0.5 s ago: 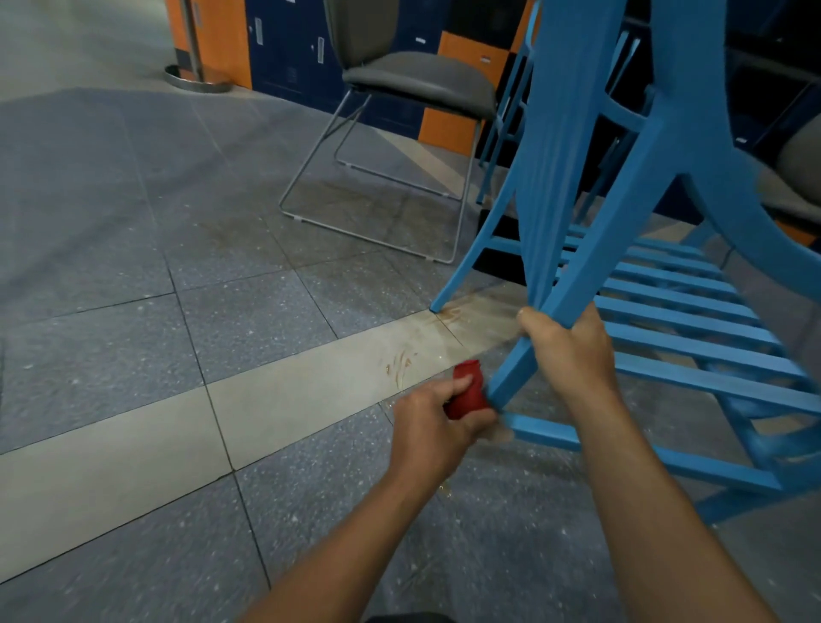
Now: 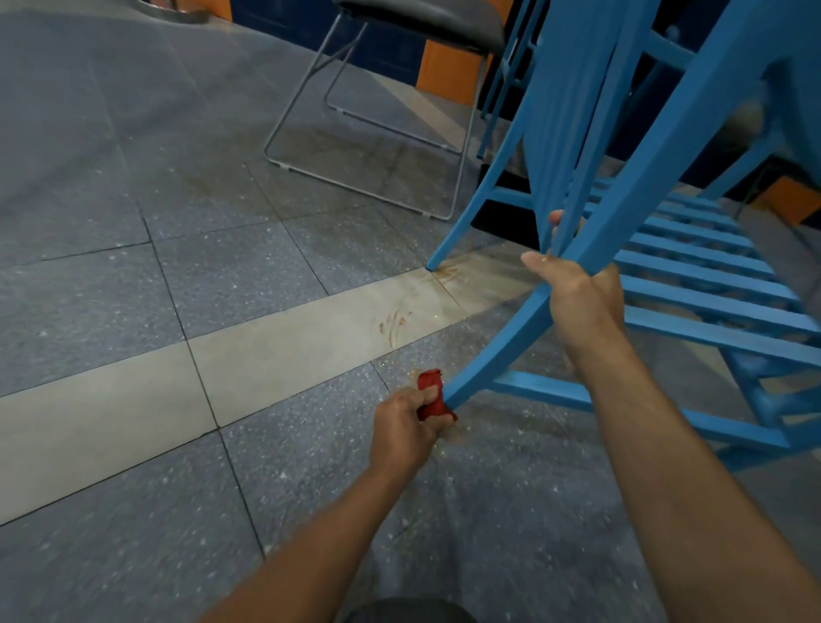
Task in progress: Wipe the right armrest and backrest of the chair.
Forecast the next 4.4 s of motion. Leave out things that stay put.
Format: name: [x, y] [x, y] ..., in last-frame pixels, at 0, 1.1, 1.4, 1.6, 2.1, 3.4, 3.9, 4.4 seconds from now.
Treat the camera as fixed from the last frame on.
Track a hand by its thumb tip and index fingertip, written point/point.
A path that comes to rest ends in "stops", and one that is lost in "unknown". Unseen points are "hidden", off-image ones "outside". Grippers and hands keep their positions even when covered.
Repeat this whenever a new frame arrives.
blue slatted armchair: [622, 218] [605, 228] [604, 221] [600, 220] [601, 229] [671, 203] [671, 195] [704, 183]
red and white rag: [432, 394] [379, 453] [401, 438] [393, 452] [375, 431] [546, 258] [615, 362] [490, 282]
left hand: [447, 418]/[436, 391] [388, 438]/[382, 433] [405, 434]/[403, 421] [391, 445]/[390, 437] [372, 420]/[389, 416] [569, 220]/[598, 189] [648, 308]/[684, 238] [523, 197]/[479, 181]
right hand: [526, 249]/[543, 217] [530, 258]/[549, 216] [530, 261]/[548, 220] [530, 262]/[545, 240] [534, 270]/[543, 245] [694, 423]/[706, 319] outside outside

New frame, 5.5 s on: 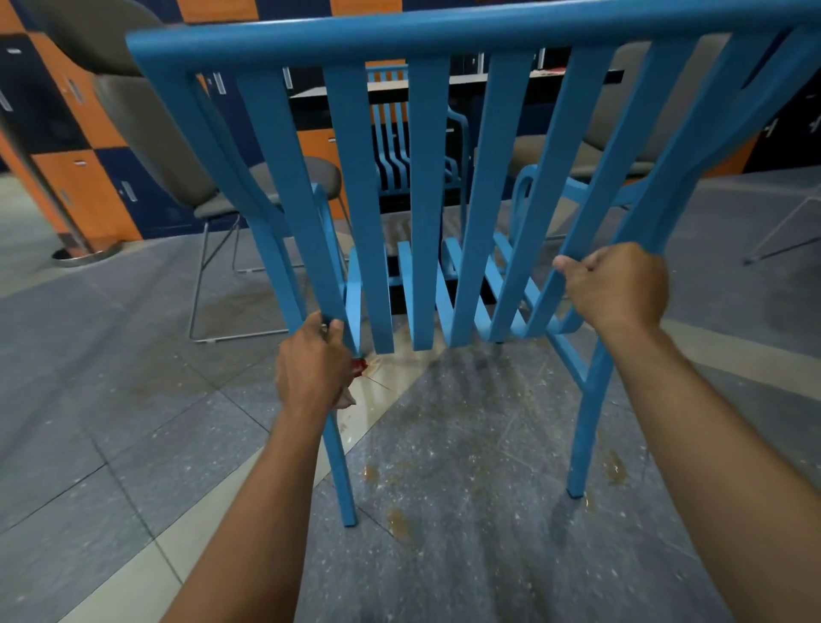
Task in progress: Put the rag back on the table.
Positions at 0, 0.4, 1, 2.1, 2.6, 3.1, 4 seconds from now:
blue slatted armchair: [468, 251] [438, 220] [444, 196] stops
red and white rag: [351, 379] [360, 352] [443, 284] outside outside outside outside
left hand: [332, 317]/[333, 327] [347, 294]/[347, 304] [459, 235]/[453, 255] unknown
right hand: [558, 255]/[579, 292] [554, 232]/[576, 243] [579, 235]/[591, 248] outside outside outside outside/[623, 1]

